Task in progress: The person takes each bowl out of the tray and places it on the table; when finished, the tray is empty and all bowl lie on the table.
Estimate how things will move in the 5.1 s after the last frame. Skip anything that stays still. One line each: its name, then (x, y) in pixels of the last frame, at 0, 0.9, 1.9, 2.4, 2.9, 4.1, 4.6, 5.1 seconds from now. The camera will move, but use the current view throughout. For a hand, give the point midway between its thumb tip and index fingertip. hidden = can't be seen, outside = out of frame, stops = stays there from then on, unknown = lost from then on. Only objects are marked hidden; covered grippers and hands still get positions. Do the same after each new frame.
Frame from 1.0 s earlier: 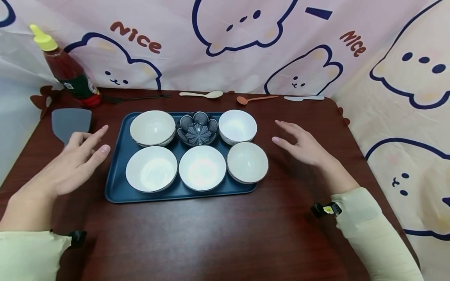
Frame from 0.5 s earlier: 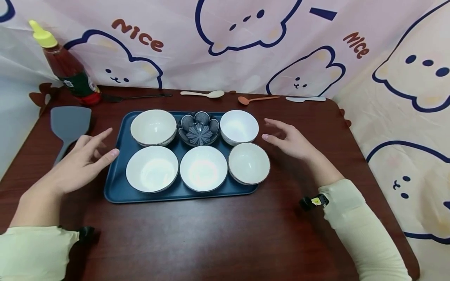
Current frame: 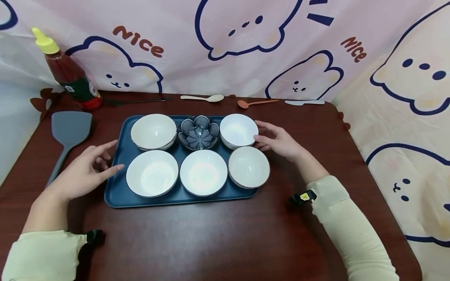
small white bowl: (238, 131) (238, 130) (261, 120) stops
left hand: (116, 153) (113, 159) stops
right hand: (250, 129) (248, 127) (271, 117) (273, 117) (274, 118) (282, 134) (268, 150) (259, 162)

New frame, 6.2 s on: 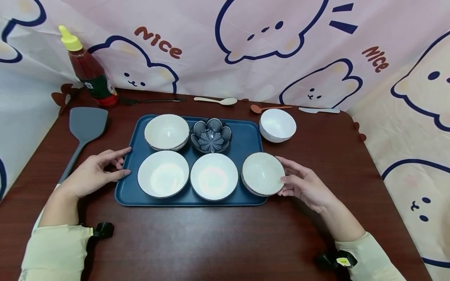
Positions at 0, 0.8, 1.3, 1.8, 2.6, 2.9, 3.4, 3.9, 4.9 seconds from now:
cream bowl with brown rim: (263, 174) (296, 161) (314, 147) (319, 133) (313, 130) stops
right hand: (274, 167) (309, 158) (326, 147) (330, 135) (323, 132) (328, 132) (318, 131) (289, 128) (223, 129)

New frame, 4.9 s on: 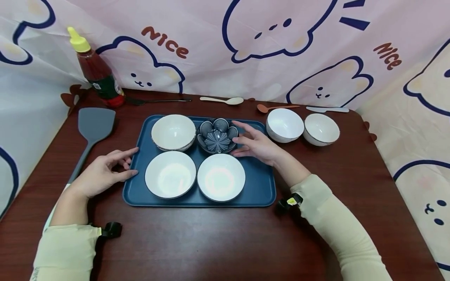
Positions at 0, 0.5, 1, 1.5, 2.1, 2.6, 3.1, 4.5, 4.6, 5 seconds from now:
dark blue flower-shaped bowl: (217, 137) (221, 136) (234, 133) (251, 143) (286, 160) (293, 160) (292, 159) (288, 157) stops
right hand: (229, 129) (230, 128) (245, 127) (263, 137) (295, 154) (303, 154) (301, 152) (288, 145) (279, 149) (251, 161)

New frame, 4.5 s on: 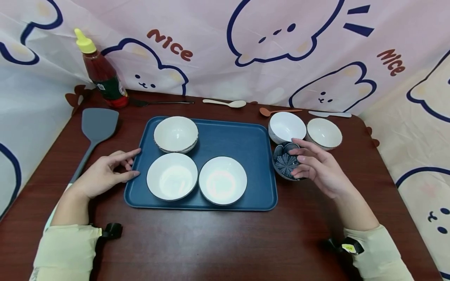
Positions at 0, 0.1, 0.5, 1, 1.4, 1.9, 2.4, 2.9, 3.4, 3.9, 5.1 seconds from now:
white bowl with dark rim: (223, 180) (223, 180) (223, 180) (223, 180) (223, 182) (241, 169) (281, 157) (327, 154) (346, 159) (349, 164) (333, 169)
right hand: (290, 149) (282, 152) (254, 164) (235, 167) (232, 170) (252, 158) (294, 149) (343, 148) (361, 156) (362, 162) (347, 168)

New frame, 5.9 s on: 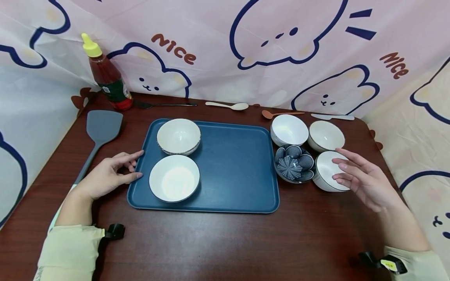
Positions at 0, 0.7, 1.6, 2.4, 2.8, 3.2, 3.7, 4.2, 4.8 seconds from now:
cream bowl with patterned exterior: (179, 137) (179, 137) (179, 137) (179, 137) (178, 136) (183, 137) (203, 136) (224, 148) (255, 181)
right hand: (335, 158) (284, 151) (210, 140) (192, 132) (190, 131) (195, 131) (216, 130) (240, 141) (268, 171)

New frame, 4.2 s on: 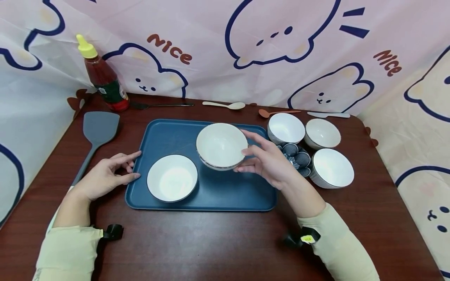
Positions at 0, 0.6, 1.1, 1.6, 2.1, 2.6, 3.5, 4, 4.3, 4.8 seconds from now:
cream bowl with patterned exterior: (221, 147) (252, 179) (280, 196) (296, 205) stops
right hand: (237, 140) (266, 169) (291, 184) (305, 192) (306, 193) (310, 194) (292, 177) (245, 164) (222, 159) (191, 163)

